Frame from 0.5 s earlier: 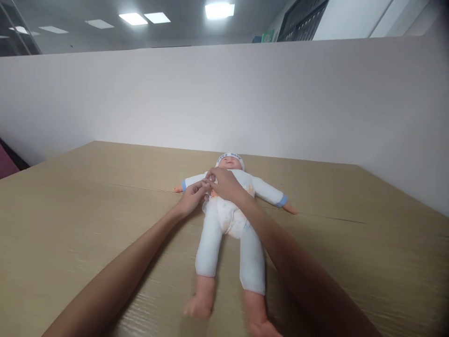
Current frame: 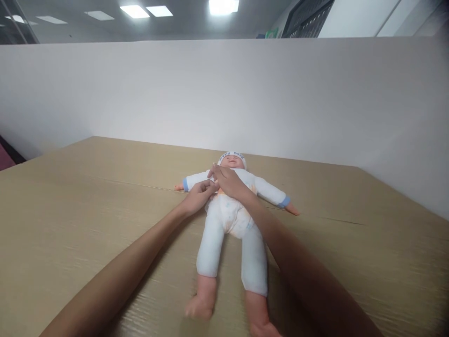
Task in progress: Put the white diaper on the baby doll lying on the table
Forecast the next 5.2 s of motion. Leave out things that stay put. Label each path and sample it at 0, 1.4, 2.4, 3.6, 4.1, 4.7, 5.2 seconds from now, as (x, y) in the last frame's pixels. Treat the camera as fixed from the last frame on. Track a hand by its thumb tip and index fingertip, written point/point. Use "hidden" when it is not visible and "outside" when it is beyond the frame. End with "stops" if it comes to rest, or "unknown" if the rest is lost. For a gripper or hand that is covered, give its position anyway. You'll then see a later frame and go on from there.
left hand: (220, 184)/(212, 195) (208, 191)/(208, 191) (217, 181)/(214, 186) (206, 172)/(202, 173) (230, 232)/(224, 222) (225, 232)/(229, 224) (226, 231)/(219, 217)
right hand: (213, 163)/(209, 179) (228, 207)/(217, 193) (226, 208)/(220, 193) (232, 209)/(224, 195) (252, 257)/(248, 262) (246, 245)/(247, 237) (249, 247)/(245, 234)

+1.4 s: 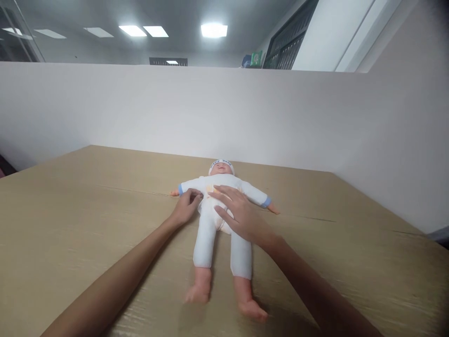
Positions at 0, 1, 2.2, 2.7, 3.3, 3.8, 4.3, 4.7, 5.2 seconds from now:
left hand: (202, 195)/(201, 195) (209, 185)/(207, 190) (200, 177)/(196, 179) (220, 229)/(215, 221) (217, 230)/(219, 223) (217, 229)/(211, 218) (214, 233)/(211, 221) (213, 232)/(218, 226) (214, 232)/(211, 220)
right hand: (218, 207)/(208, 195) (217, 208)/(211, 195) (221, 208)/(215, 197) (239, 250)/(236, 255) (235, 241)/(235, 234) (237, 242)/(234, 231) (234, 240)/(234, 233) (236, 244)/(232, 236) (238, 246)/(236, 235)

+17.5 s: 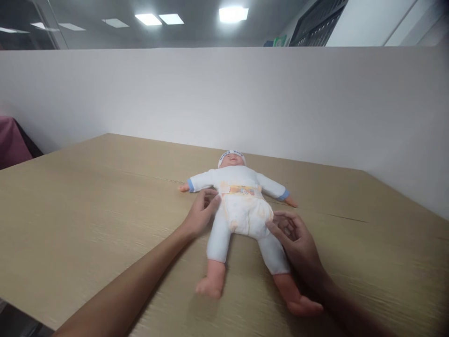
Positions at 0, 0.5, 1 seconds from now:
left hand: (220, 197)/(218, 195) (218, 197)/(219, 191) (220, 200)/(228, 196)
right hand: (267, 221)/(274, 216) (256, 201)/(259, 204) (228, 188)/(232, 194)

